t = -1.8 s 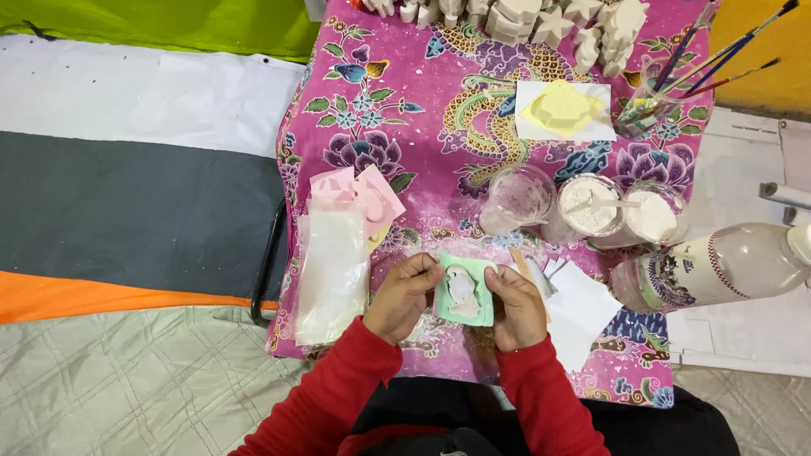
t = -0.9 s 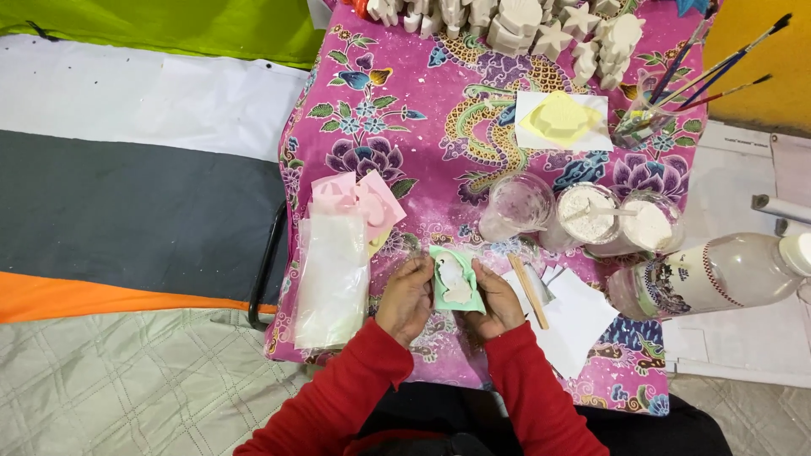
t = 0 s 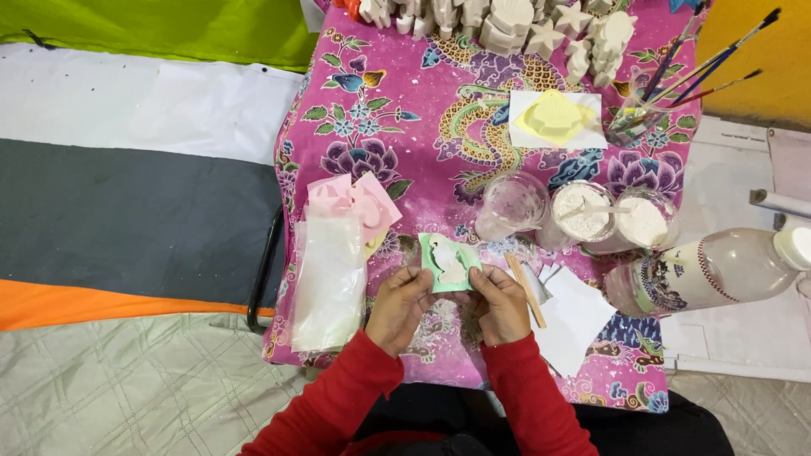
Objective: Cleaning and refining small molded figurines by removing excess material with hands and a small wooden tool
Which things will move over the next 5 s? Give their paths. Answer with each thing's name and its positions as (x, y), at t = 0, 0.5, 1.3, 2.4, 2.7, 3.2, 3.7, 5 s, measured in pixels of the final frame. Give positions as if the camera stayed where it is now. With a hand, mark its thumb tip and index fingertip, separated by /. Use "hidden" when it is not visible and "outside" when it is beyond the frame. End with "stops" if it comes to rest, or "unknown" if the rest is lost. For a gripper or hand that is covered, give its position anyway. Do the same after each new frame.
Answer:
mint green silicone mold: (450, 263) (447, 262) (453, 263) (467, 270) (476, 275) (489, 274) (474, 318) (474, 318)
white plaster seahorse figurine: (447, 261) (446, 261) (432, 260) (447, 268) (443, 274) (419, 254) (418, 253) (474, 275)
wooden craft stick: (526, 290) (526, 290) (526, 290) (526, 290) (526, 290) (518, 278) (511, 269) (532, 285)
left hand: (430, 266)/(430, 276) (426, 265)/(427, 275) (445, 271)/(431, 254) (456, 278)/(442, 259) (444, 271)/(439, 259) (401, 251)/(412, 243) (408, 252)/(414, 241) (466, 279)/(478, 252)
right hand: (474, 268)/(468, 271) (469, 268)/(461, 270) (463, 285)/(469, 282) (465, 278)/(473, 297) (481, 263)/(488, 283) (489, 272)/(500, 281) (525, 275)/(528, 277) (552, 312)/(554, 304)

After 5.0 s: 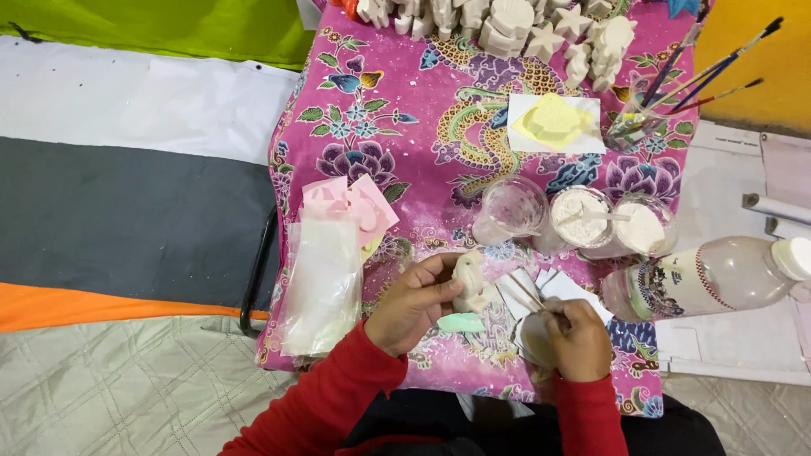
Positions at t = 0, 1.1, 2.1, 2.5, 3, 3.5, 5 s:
white plaster seahorse figurine: (470, 281) (496, 297) (476, 287) (479, 290) (475, 286) (472, 280) (480, 263)
wooden craft stick: (528, 291) (557, 293) (536, 293) (516, 293) (523, 304) (538, 291) (503, 263)
left hand: (462, 285)/(474, 258) (505, 315)/(505, 280) (466, 275)/(482, 267) (470, 281)/(481, 273) (465, 278)/(478, 267) (463, 270)/(474, 262) (474, 248)/(486, 248)
right hand: (547, 316)/(548, 308) (509, 296)/(514, 303) (548, 303)/(540, 297) (524, 306)/(524, 289) (543, 298)/(534, 286) (522, 297)/(523, 275) (505, 272)/(504, 263)

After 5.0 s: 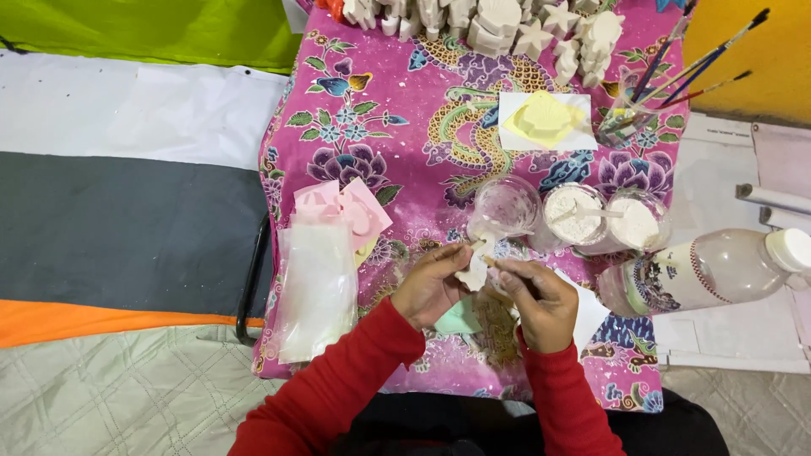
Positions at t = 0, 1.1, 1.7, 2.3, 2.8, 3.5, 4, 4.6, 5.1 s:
mint green silicone mold: (457, 315) (462, 285) (455, 314) (454, 319) (414, 226) (356, 196) stops
white plaster seahorse figurine: (476, 263) (430, 225) (429, 224) (431, 223) (367, 218) (440, 237) (471, 269) stops
wooden craft stick: (497, 266) (482, 279) (470, 312) (457, 349) (468, 313) (487, 250) (494, 261) (482, 262) (480, 258)
wooden craft stick: hidden hidden (493, 313) (469, 307) stops
left hand: (470, 249)/(482, 248) (417, 217)/(428, 208) (418, 220)/(423, 212) (420, 221)/(423, 212) (349, 215)/(361, 199) (427, 224)/(437, 228) (465, 252)/(474, 251) stops
right hand: (502, 271)/(500, 262) (471, 298)/(484, 281) (447, 336)/(452, 306) (446, 349)/(450, 327) (428, 223)/(426, 214) (497, 259)/(486, 253) (503, 262)/(498, 263) (484, 261)/(483, 260) (480, 260)/(477, 258)

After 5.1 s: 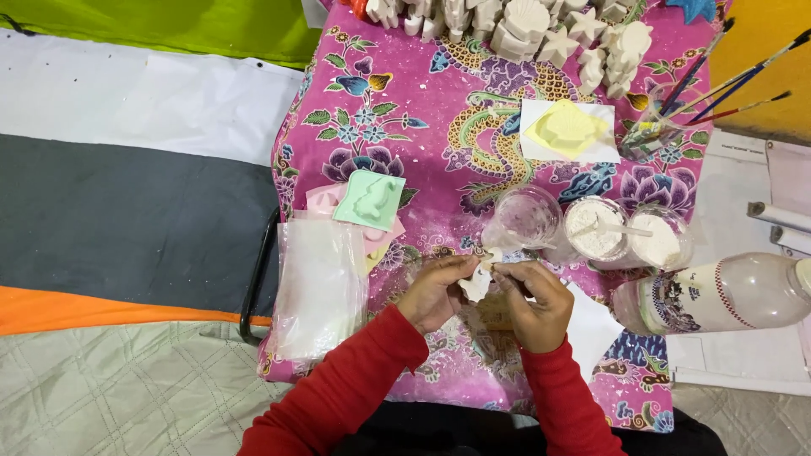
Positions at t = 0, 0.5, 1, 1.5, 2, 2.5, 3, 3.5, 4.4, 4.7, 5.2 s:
white plaster seahorse figurine: (479, 277) (479, 280) (477, 271) (476, 271) (475, 272) (472, 264) (496, 286) (568, 299) (553, 292) stops
wooden craft stick: (497, 270) (511, 282) (509, 285) (501, 271) (500, 267) (494, 273) (511, 292) (594, 302) (588, 305) stops
left hand: (476, 260)/(484, 264) (481, 261)/(486, 268) (472, 257)/(479, 260) (468, 258)/(477, 254) (469, 259)/(477, 253) (462, 254)/(472, 246) (488, 274)/(497, 267) (570, 283)/(570, 289) (558, 279)/(561, 283) stops
right hand: (496, 272)/(494, 270) (497, 274)/(494, 273) (495, 279)/(491, 278) (502, 273)/(498, 271) (507, 268)/(502, 268) (493, 271)/(491, 270) (512, 293)/(511, 290) (591, 302)/(591, 299) (576, 299)/(572, 297) (579, 300)/(576, 297) (576, 296)/(579, 296)

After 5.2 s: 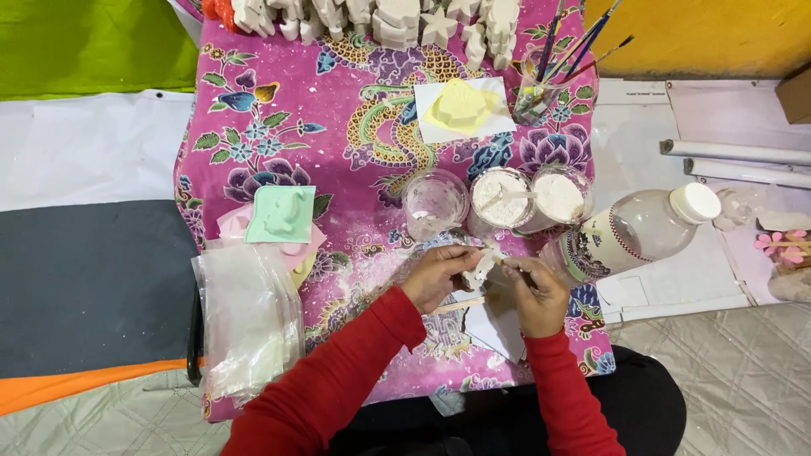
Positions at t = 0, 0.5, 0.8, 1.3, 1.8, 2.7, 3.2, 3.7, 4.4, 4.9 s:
wooden craft stick: (512, 269) (503, 268) (499, 271) (498, 282) (501, 276) (507, 261) (507, 259) (498, 260) (494, 261) (503, 265)
right hand: (504, 267)/(505, 265) (501, 270)/(503, 268) (495, 273)/(497, 270) (486, 281)/(486, 279) (498, 276)/(498, 274) (506, 264)/(506, 264) (507, 260)/(508, 261) (498, 262)/(500, 262) (493, 262)/(496, 259) (500, 262)/(500, 264)

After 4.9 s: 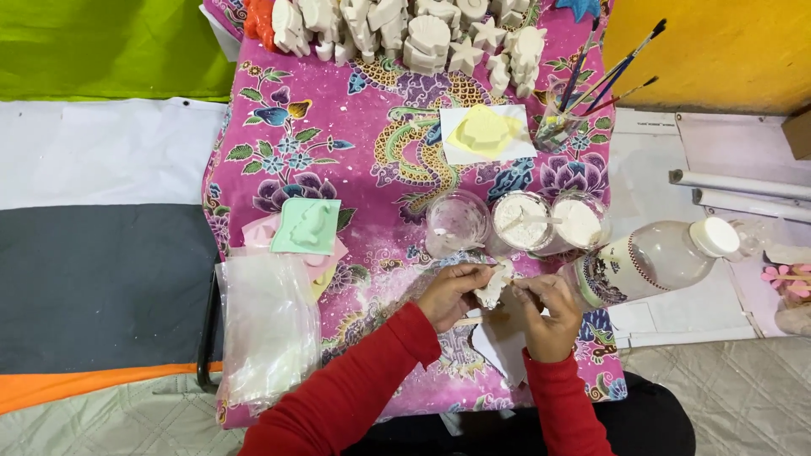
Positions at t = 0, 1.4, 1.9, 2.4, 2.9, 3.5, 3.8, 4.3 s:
right hand: (516, 283)/(517, 285) (508, 297)/(507, 293) (509, 298)/(508, 295) (509, 299)/(509, 293) (522, 273)/(523, 269) (521, 277)/(522, 277) (517, 280)/(517, 278) (515, 280)/(514, 276)

